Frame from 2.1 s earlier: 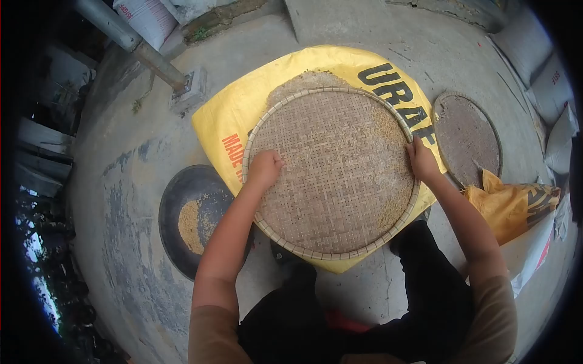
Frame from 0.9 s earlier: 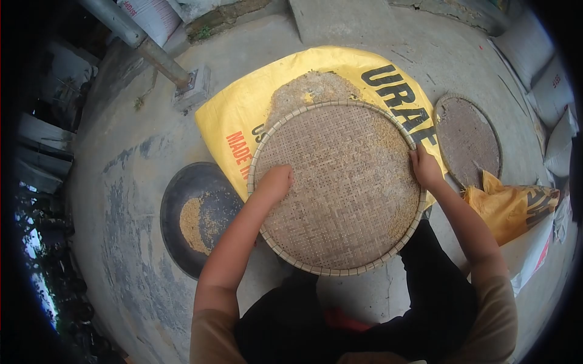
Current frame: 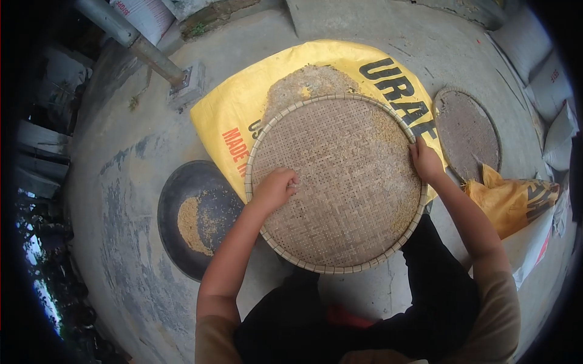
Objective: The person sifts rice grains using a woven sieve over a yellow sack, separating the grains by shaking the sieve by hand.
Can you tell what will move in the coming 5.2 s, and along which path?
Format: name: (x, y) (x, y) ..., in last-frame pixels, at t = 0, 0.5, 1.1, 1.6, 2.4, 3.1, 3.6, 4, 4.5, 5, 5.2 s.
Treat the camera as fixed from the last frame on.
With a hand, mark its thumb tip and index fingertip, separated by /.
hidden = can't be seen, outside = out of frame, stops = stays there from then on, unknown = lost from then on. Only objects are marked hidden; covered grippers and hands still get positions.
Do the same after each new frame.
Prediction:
left hand: (295, 189)/(294, 180) (292, 186)/(289, 183) (227, 209)/(223, 207) (288, 187)/(287, 180) (283, 182)/(281, 179) (204, 209)/(206, 209) (278, 185)/(275, 181) (278, 183)/(276, 180) (281, 185)/(280, 184) (282, 186)/(280, 185) (284, 189)/(281, 187)

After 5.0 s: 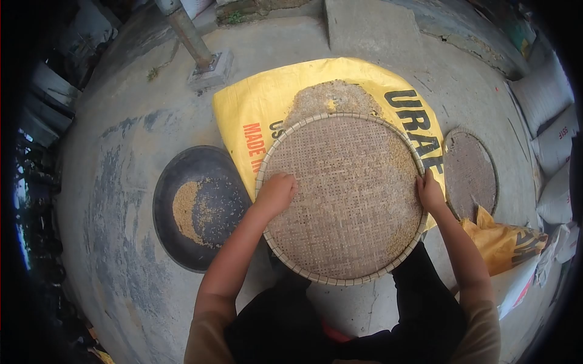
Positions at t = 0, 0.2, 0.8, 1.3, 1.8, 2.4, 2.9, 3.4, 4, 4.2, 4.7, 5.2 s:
left hand: (293, 190)/(291, 188) (294, 193)/(293, 191) (292, 190)/(291, 188) (220, 194)/(203, 169) (314, 181)/(313, 172) (313, 178)/(309, 176) (311, 182)/(310, 181) (313, 183)/(310, 181) (316, 183)/(313, 180) (315, 181)/(313, 178) (208, 188)/(205, 187) (266, 167)/(265, 165)
right hand: (418, 177)/(425, 175) (418, 177)/(425, 174) (418, 177)/(425, 171) (418, 177)/(425, 175) (418, 179)/(425, 173) (419, 178)/(426, 175) (419, 178)/(425, 175) (419, 178)/(426, 175) (419, 179)/(426, 174) (419, 178)/(425, 174) (419, 179)/(425, 174) (381, 193)/(381, 167)

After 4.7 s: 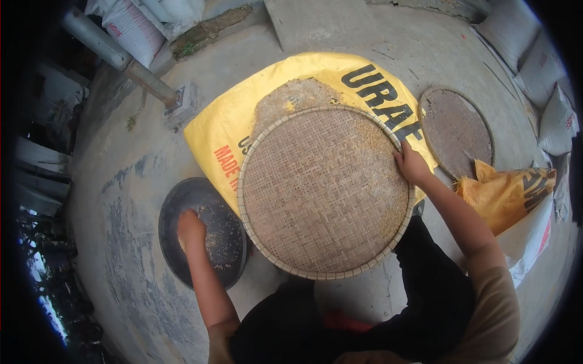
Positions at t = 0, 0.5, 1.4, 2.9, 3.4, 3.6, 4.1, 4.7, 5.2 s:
left hand: (198, 217)/(195, 216) (240, 184)/(239, 183) (274, 186)/(267, 187) (283, 190)/(280, 189) (287, 187)/(284, 186) (277, 185)/(274, 184) (224, 198)/(216, 192) (267, 179)/(264, 177) (245, 183)/(240, 176)
right hand: (395, 152)/(402, 145) (348, 180)/(338, 155) (398, 144)/(401, 129) (395, 147)/(405, 151) stops

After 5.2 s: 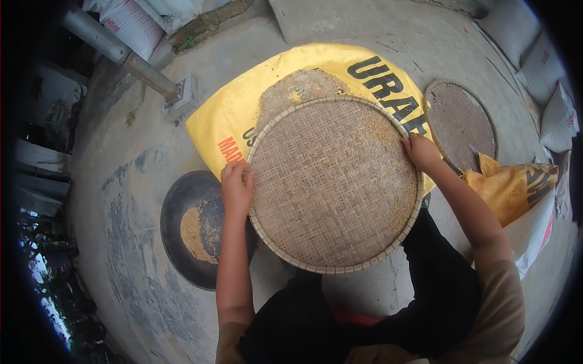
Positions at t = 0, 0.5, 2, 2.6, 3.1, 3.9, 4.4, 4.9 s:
left hand: (251, 175)/(246, 168) (262, 165)/(259, 162) (249, 197)/(224, 189) stops
right hand: (404, 139)/(412, 143) (403, 139)/(413, 143) (284, 155)/(285, 154) (353, 154)/(359, 149) (315, 156)/(319, 156) (337, 158)/(343, 154) (282, 146)/(279, 145) (338, 156)/(343, 153)

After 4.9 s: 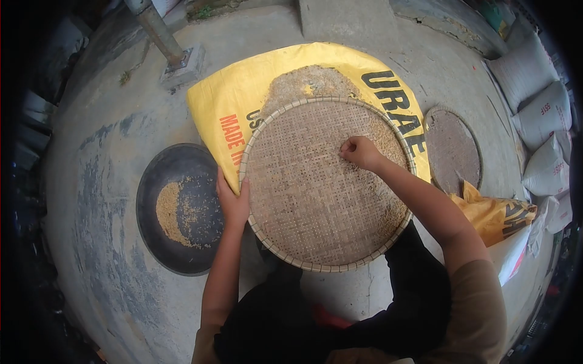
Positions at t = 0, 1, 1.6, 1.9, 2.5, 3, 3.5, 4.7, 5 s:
right hand: (341, 156)/(345, 154) (328, 139)/(330, 136) (328, 144)/(330, 144) (262, 138)/(259, 141) (325, 144)/(324, 140) (314, 148)/(317, 144) (254, 126)/(250, 130) (275, 125)/(270, 124) (358, 139)/(363, 137)

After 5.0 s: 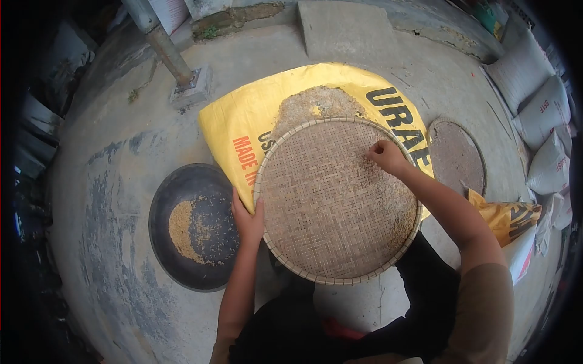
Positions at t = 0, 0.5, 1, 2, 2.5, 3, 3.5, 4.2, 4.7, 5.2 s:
right hand: (365, 157)/(370, 154) (358, 175)/(359, 169) (351, 175)/(353, 175) (356, 169)/(357, 166) (354, 173)/(354, 172) (314, 157)/(305, 155) (355, 173)/(361, 170) (308, 169)/(301, 170) (321, 190)/(320, 185) (280, 193)/(277, 193)

